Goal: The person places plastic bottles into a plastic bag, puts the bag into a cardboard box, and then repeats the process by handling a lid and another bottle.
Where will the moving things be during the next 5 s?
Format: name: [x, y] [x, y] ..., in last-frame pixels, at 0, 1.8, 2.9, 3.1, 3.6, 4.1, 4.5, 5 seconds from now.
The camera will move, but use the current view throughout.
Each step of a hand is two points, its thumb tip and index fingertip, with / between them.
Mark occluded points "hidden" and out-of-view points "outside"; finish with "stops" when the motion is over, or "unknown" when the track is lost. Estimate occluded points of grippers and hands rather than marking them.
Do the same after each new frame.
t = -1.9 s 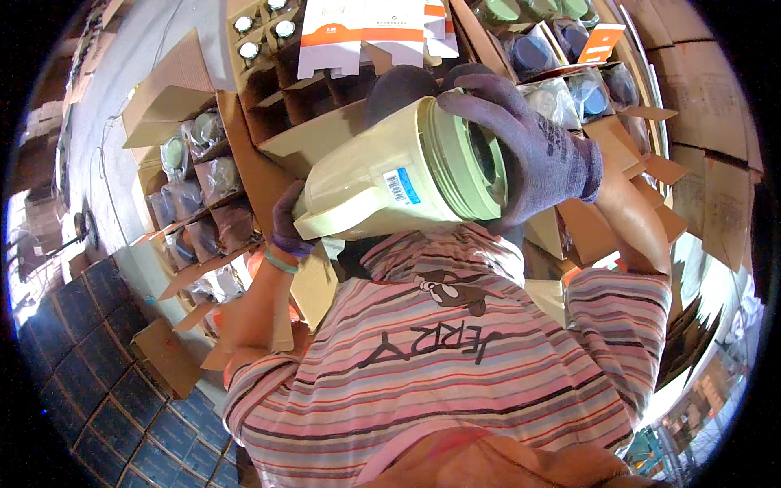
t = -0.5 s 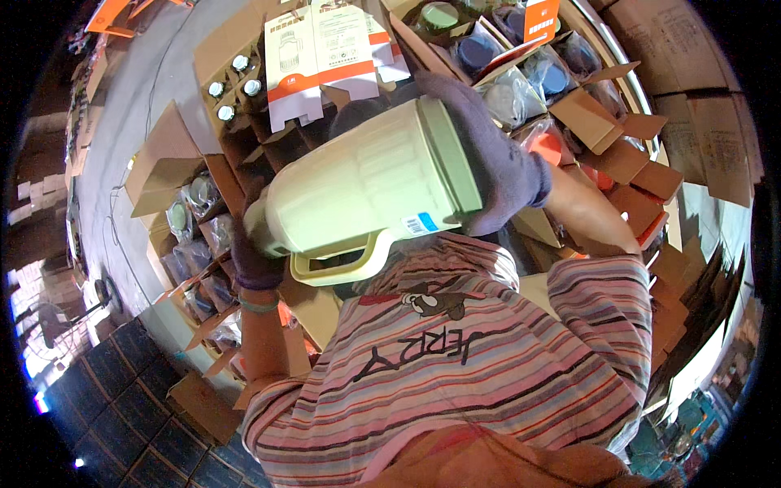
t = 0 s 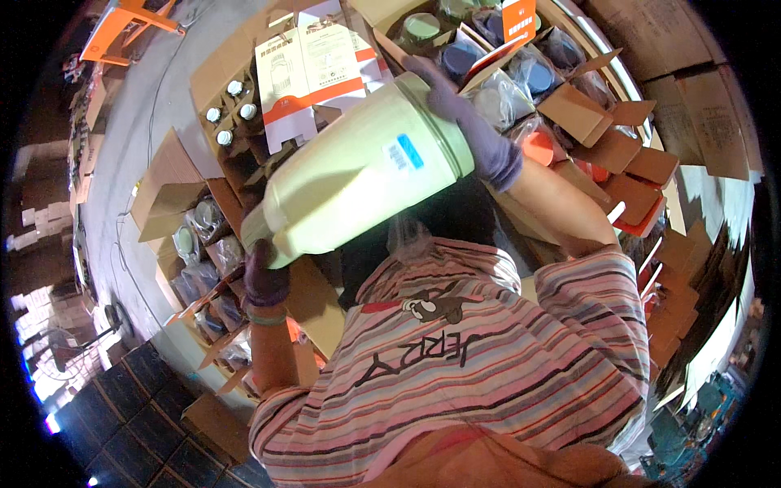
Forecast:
pale green thermos jug: [356, 173] [379, 186] [398, 183] [399, 191] [370, 189] [336, 175] [330, 159] [363, 168]
left hand: [252, 239]/[263, 213] [288, 223]/[304, 216] [307, 214]/[320, 208] [308, 214]/[322, 203] [276, 220]/[288, 201] [229, 204]/[254, 176] [232, 209]/[234, 185] [289, 193]/[294, 179]
right hand: [416, 102]/[392, 68] [559, 38]/[549, 15] [466, 118]/[457, 82] [478, 164]/[464, 105] [463, 206]/[469, 111] [440, 197]/[425, 68] [425, 143]/[402, 53] [481, 83]/[460, 59]

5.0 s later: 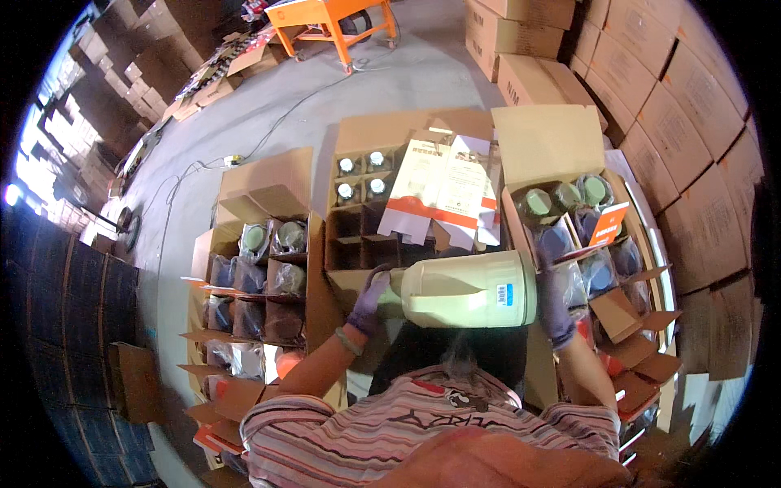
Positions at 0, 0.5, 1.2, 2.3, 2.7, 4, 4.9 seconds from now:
pale green thermos jug: [456, 290] [455, 286] [469, 285] [451, 300] [466, 303] [338, 244] [428, 298]
clear plastic bag: [459, 357] [459, 357] [459, 357] [459, 357] [459, 357] [466, 356] [495, 346]
left hand: [385, 274]/[393, 266] [382, 263]/[391, 263] [382, 262]/[386, 228] [385, 321]/[367, 257] [360, 272]/[386, 266] [288, 295]/[309, 281] [348, 313]/[363, 301]
right hand: [567, 269]/[559, 244] [530, 250]/[518, 237] [575, 293]/[548, 267] [522, 295]/[508, 281] [541, 315]/[549, 295] [480, 334]/[478, 326] [529, 338]/[526, 335]

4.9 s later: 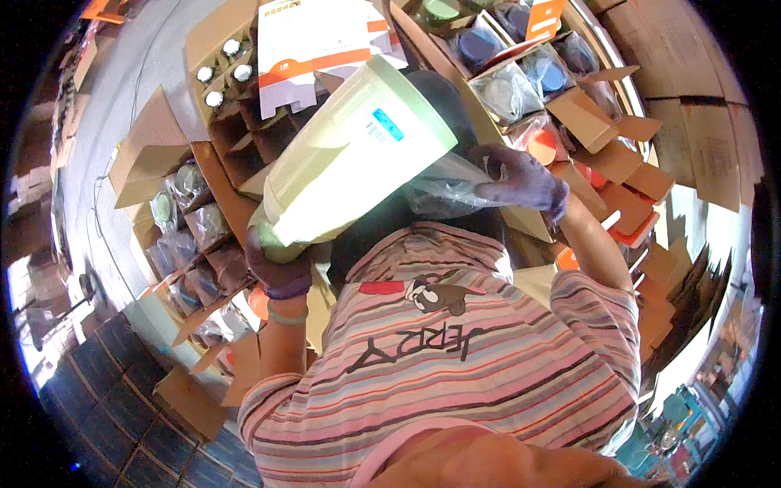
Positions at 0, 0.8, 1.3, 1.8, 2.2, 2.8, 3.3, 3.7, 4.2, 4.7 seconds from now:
pale green thermos jug: [348, 159] [388, 130] [404, 182] [396, 169] stops
clear plastic bag: [445, 189] [413, 123] [405, 176] [400, 181] stops
white and orange product box: [314, 49] [314, 49] [314, 49] [304, 28] [269, 31] [298, 32] [371, 19] [361, 34] [385, 35] [388, 38]
left hand: [258, 236]/[271, 208] [319, 210]/[274, 190] [304, 112]/[297, 101] [232, 82]/[232, 76] [153, 93]/[174, 82] [200, 50]/[167, 28] [354, 139]/[356, 77] [351, 51]/[335, 27] [376, 7]/outside [351, 11]/[347, 16]
right hand: [485, 170]/[480, 165] [401, 272]/[390, 262] [457, 256]/[444, 243] [418, 82]/[416, 35] outside outside outside [411, 19]/outside [413, 14]/[397, 3] [422, 10]/outside

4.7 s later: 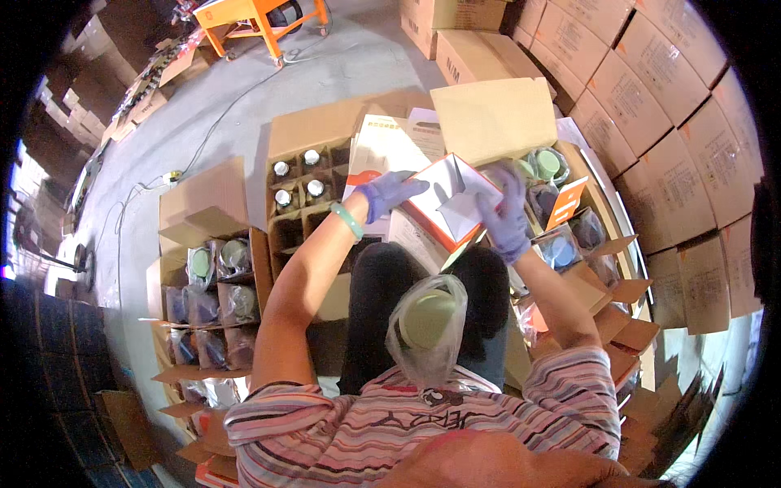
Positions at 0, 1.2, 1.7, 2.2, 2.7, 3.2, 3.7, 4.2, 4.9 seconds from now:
pale green thermos jug: [428, 322] [428, 322] [428, 322] [428, 322] [439, 315] [456, 305] [459, 154] [456, 161] [449, 191]
clear plastic bag: [427, 332] [427, 332] [427, 332] [427, 332] [443, 327] [459, 324] [471, 147] [465, 171] [451, 194]
white and orange product box: [444, 210] [446, 164] [414, 195] [454, 191] [447, 199] [454, 199] [450, 247] [457, 223] [466, 199]
left hand: [427, 184]/[419, 182] [405, 221]/[378, 166] [417, 233]/[412, 180] [443, 246]/[465, 207] [420, 241]/[462, 213] [433, 240]/[457, 216] [434, 244]/[449, 217] [448, 240]/[445, 226] [452, 245]/[452, 234]
right hand: [478, 198]/[485, 177] [460, 203]/[506, 155] [448, 230]/[436, 193] [490, 326]/[485, 303] [454, 381]/[438, 358] [497, 337]/[483, 310] [522, 126]/[504, 126] [472, 201]/[486, 181] [457, 216]/[449, 181]

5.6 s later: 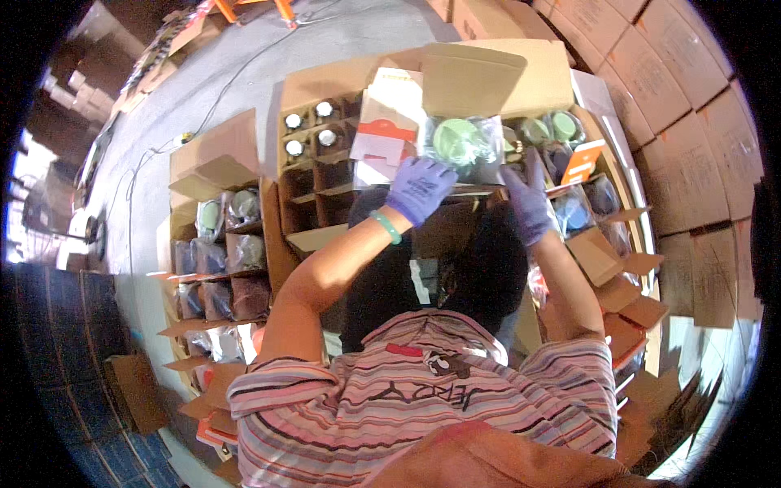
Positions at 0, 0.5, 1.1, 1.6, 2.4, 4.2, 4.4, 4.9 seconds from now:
pale green thermos jug: [459, 143] [459, 143] [476, 153] [334, 127] [130, 183] [148, 232] [154, 208] [154, 206]
clear plastic bag: [465, 150] [465, 150] [478, 159] [321, 138] [133, 186] [156, 231] [159, 207] [159, 203]
white and orange product box: [461, 152] [455, 159] [476, 159] [354, 150] [140, 195] [160, 230] [170, 212] [167, 213]
left hand: [447, 189]/[448, 179] [441, 200]/[441, 190] [351, 201]/[345, 180] [243, 302]/[234, 294] [123, 251]/[128, 249] [141, 245]/[137, 242] [147, 206]/[135, 196] [170, 197]/[161, 195]
right hand: [499, 171]/[527, 150] [494, 139]/[519, 121] [503, 124]/[500, 116] [367, 62]/[363, 67] [154, 147]/[154, 145] [179, 203]/[189, 207] [194, 189]/[203, 194] [197, 198]/[194, 188]

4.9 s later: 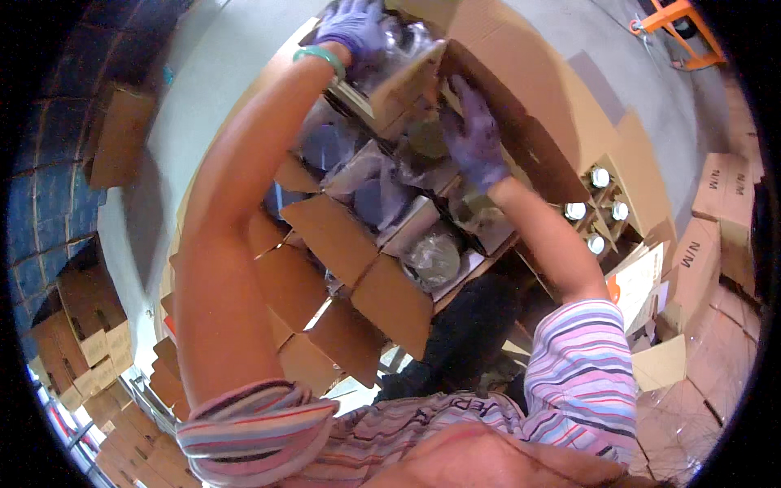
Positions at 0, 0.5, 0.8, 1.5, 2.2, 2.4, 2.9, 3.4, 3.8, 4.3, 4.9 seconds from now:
pale green thermos jug: [384, 51] [383, 90] [389, 83] [385, 100] stops
clear plastic bag: [393, 49] [393, 93] [399, 88] [368, 92] stops
white and orange product box: [387, 79] [378, 87] [381, 81] [367, 82] stops
pale green thermos jug: hidden hidden hidden [614, 448] [606, 411] [604, 404] [627, 462] outside [593, 480] outside [567, 483]
clear plastic bag: hidden hidden hidden [613, 448] [606, 408] [605, 401] [624, 455] outside [519, 413] [515, 459] [515, 459]
left hand: [393, 30]/[378, 4] [387, 79]/[368, 49] [397, 76]/[379, 49] [377, 99]/[363, 66] [412, 329]/[419, 294] [405, 347]/[408, 315] [525, 352]/[543, 330] [564, 464]/[604, 449] [488, 419]/[495, 416] outside [564, 434]/[586, 399]
right hand: [448, 111]/[455, 84] [471, 223]/[478, 184] [467, 223]/[475, 182] [544, 359]/[555, 341] [599, 405]/[610, 404] [597, 394]/[612, 391] [624, 468]/[637, 472] outside outside outside [542, 445]/[577, 424]

